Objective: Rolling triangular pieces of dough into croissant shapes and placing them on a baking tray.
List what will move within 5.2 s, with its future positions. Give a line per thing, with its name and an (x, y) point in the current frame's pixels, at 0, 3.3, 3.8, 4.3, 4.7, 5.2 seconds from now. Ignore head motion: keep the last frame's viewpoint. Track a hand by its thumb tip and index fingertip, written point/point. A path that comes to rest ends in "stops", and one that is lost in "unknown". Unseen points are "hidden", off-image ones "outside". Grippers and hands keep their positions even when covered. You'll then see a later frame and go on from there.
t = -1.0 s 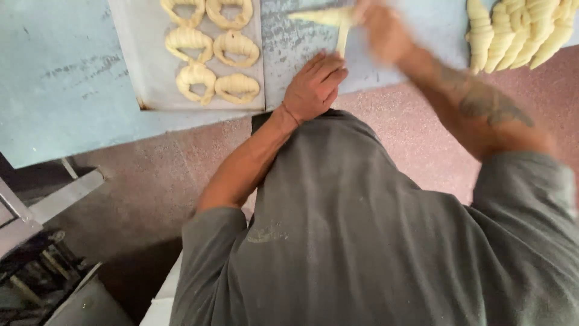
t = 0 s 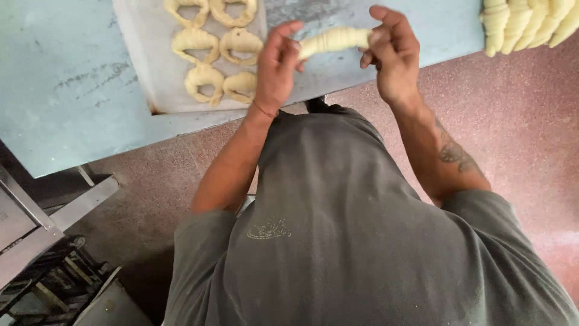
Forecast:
croissant dough piece: (335, 39) (130, 9) stops
croissant dough piece: hidden hidden (342, 11) outside (332, 29) (185, 49)
left hand: (296, 45)/(301, 27) (250, 63)/(246, 52) (319, 12)/outside outside (303, 25)/(311, 14) (145, 63)/(148, 39)

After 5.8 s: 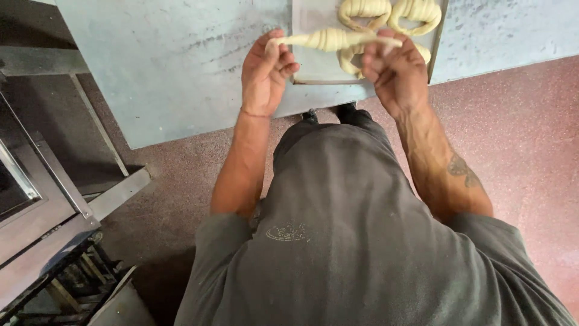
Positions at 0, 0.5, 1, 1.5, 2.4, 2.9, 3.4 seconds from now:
croissant dough piece: (330, 39) (321, 6) (320, 4) (319, 8) (323, 12) stops
left hand: (273, 47)/(280, 35) (302, 34)/(313, 22) (306, 32)/(316, 28) (321, 44)/(325, 33) (363, 38)/(353, 20) (467, 28)/(467, 11) (565, 20)/outside
right hand: (384, 44)/(381, 38) (338, 31)/(337, 29) (327, 27)/(331, 31) (330, 10)/outside outside unknown

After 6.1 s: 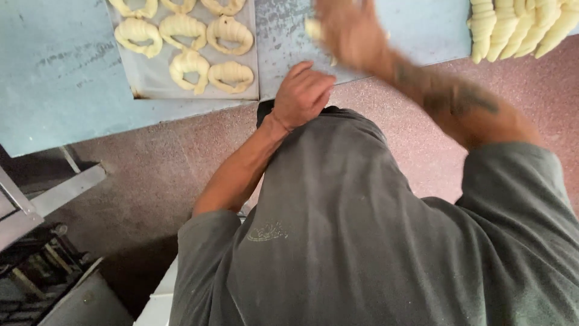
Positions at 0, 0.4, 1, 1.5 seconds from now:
croissant dough piece: (317, 30) (342, 65) (350, 7) (328, 57)
left hand: (328, 82)/(330, 80) (316, 72)/(326, 44) (357, 36)/outside (292, 50)/(299, 30)
right hand: outside (360, 65)/(369, 33) (342, 37)/outside (355, 66)/(354, 64)

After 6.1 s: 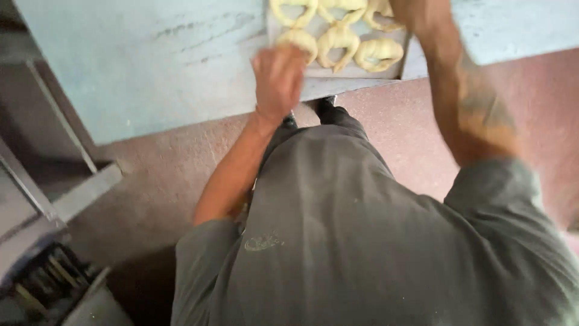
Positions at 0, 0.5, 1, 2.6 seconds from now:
left hand: (299, 69)/(304, 60) (349, 95)/(353, 81) (364, 47)/(360, 31) (381, 17)/outside

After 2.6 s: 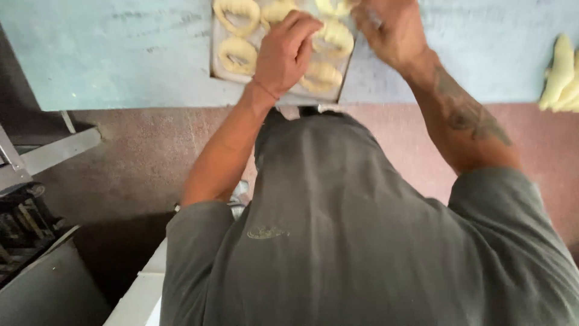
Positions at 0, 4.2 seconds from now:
left hand: (313, 40)/(322, 25) (187, 14)/outside

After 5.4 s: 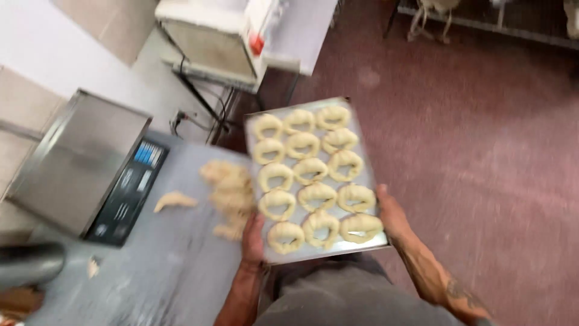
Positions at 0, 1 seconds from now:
metal baking tray: (312, 179) (218, 19)
left hand: (262, 214)/(270, 200) (261, 42)/(227, 30)
right hand: (382, 183)/(360, 198) (446, 190)/(428, 200)

